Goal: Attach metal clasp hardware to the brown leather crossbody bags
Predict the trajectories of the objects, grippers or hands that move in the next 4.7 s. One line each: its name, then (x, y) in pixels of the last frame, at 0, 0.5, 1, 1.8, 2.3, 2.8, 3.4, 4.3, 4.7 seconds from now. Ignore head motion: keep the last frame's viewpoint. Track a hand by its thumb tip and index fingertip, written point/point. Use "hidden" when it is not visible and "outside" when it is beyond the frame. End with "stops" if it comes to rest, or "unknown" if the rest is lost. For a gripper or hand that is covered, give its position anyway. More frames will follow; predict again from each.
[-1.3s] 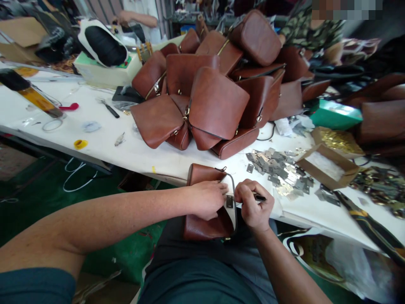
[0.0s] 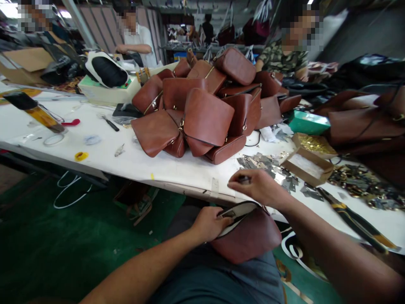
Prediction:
brown leather crossbody bag: (247, 233) (244, 232) (243, 227) (245, 228) (243, 227) (244, 228) (246, 229) (227, 247) (229, 245)
tape-wrapped hand tool: (244, 180) (253, 195) (253, 191) (245, 196) (247, 194) (248, 196) (232, 195) (234, 177) (234, 177)
white tape strip: (290, 245) (290, 245) (290, 245) (290, 245) (290, 245) (290, 245) (290, 245) (300, 241) (301, 244)
metal backing plate: (227, 215) (222, 202) (223, 199) (222, 201) (223, 198) (223, 199) (227, 206) (234, 219) (235, 216)
left hand: (232, 219)/(226, 224) (226, 205)/(224, 212) (228, 200)/(229, 203) (226, 206)/(223, 212) (226, 203)/(222, 209) (226, 204)/(223, 211) (226, 205)/(225, 213) (228, 219)/(222, 217) (228, 220)/(240, 209)
right hand: (230, 186)/(234, 188) (244, 184)/(243, 193) (258, 171)/(249, 182) (239, 181)/(237, 190) (242, 179)/(237, 188) (240, 182)/(237, 190) (228, 182)/(226, 193) (316, 230)/(312, 231) (315, 231)/(308, 233)

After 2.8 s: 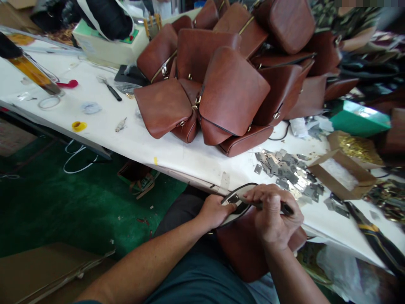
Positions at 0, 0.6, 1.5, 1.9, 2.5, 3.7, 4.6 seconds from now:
brown leather crossbody bag: (254, 238) (256, 239) (231, 254) (234, 253) (231, 257) (227, 252) (233, 259)
tape-wrapped hand tool: (267, 204) (247, 200) (251, 175) stops
white tape strip: (306, 262) (306, 262) (323, 262) (325, 267) (342, 265) (315, 296) (324, 298)
metal backing plate: (234, 199) (238, 209) (244, 225) (247, 223) (247, 228) hidden hidden
left hand: (237, 206)/(231, 213) (238, 208)/(234, 215) (238, 224)/(230, 220) (238, 227)/(254, 216) (246, 243)/(251, 222) (245, 238)/(244, 227) (256, 240)/(244, 231)
right hand: (270, 195)/(261, 202) (254, 194)/(247, 205) (341, 253)/(331, 250) (340, 255)/(325, 252) (342, 262)/(330, 259) (250, 234)/(253, 244) (259, 242)/(256, 247)

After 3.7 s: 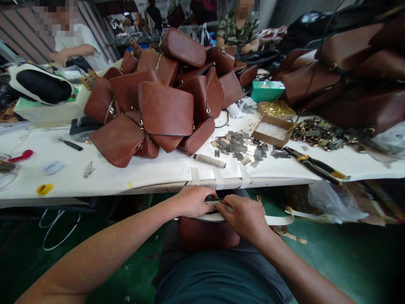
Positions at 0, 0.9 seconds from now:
white tape strip: (273, 220) (287, 220)
left hand: (216, 207)/(216, 201) (225, 205)/(217, 204)

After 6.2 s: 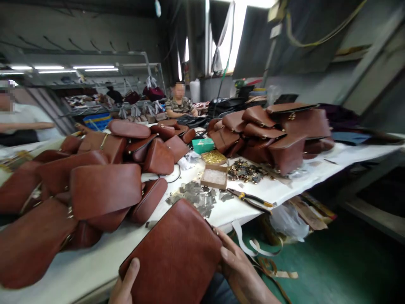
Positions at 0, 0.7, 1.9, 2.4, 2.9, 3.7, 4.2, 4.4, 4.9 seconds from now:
brown leather crossbody bag: (174, 256) outside (172, 298) (176, 286) (180, 275) outside outside outside outside
metal clasp: hidden hidden hidden (244, 170) (234, 172) (150, 273) (144, 278) stops
left hand: (133, 260)/(139, 250) outside (152, 281)/(156, 273) unknown
right hand: (221, 249)/(208, 228) (164, 281)/(171, 239) (203, 220)/(204, 215) (243, 175)/(243, 169) (233, 176)/(233, 173) (155, 284)/(150, 266) (147, 288)/(145, 280) (149, 281)/(149, 274) (146, 278)/(146, 276)

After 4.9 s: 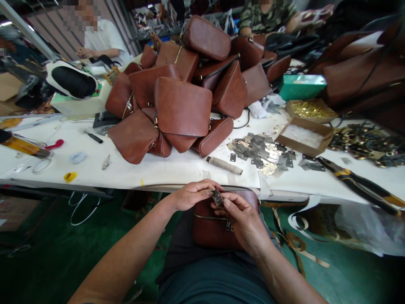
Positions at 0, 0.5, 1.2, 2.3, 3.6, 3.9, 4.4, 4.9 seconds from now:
brown leather crossbody bag: (220, 220) (219, 221) (219, 222) (220, 225) (224, 220) (213, 222) (209, 251) (201, 221)
metal clasp: (218, 198) (232, 210) (232, 211) (228, 210) hidden hidden hidden hidden
left hand: (215, 192)/(221, 196) (213, 206)/(219, 185) (217, 211)/(221, 211) (226, 217)/(224, 213) (213, 221)/(222, 219) (212, 237)/(211, 238) (223, 295)/(230, 279) (214, 234)/(212, 237)
right hand: (225, 200)/(219, 198) (234, 213)/(234, 216) (235, 215)/(235, 219) (231, 213)/(232, 220) (246, 229)/(252, 225) (220, 235)/(220, 230) (228, 231)/(230, 240) (225, 210)/(218, 208)

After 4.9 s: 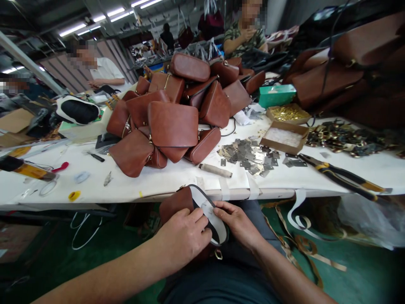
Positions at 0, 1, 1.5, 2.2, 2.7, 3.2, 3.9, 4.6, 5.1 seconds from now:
brown leather crossbody bag: (193, 221) (200, 214) (198, 215) stops
tape-wrapped hand tool: (216, 171) (216, 171) (216, 171) (216, 171) (216, 171) (216, 171) (216, 171) (214, 169) (224, 168)
metal backing plate: hidden hidden hidden (245, 164) (209, 193) (209, 196) stops
left hand: (206, 232)/(203, 234) (209, 214)/(214, 201) (207, 211)/(212, 200) (203, 210)/(210, 201) stops
right hand: (214, 208)/(209, 208) (218, 194)/(222, 195) (223, 194)/(225, 198) (246, 165)/(247, 163) (207, 189)/(205, 192) (208, 191)/(206, 196) (211, 192)/(207, 191) (209, 174)/(211, 167) (214, 161)/(211, 164)

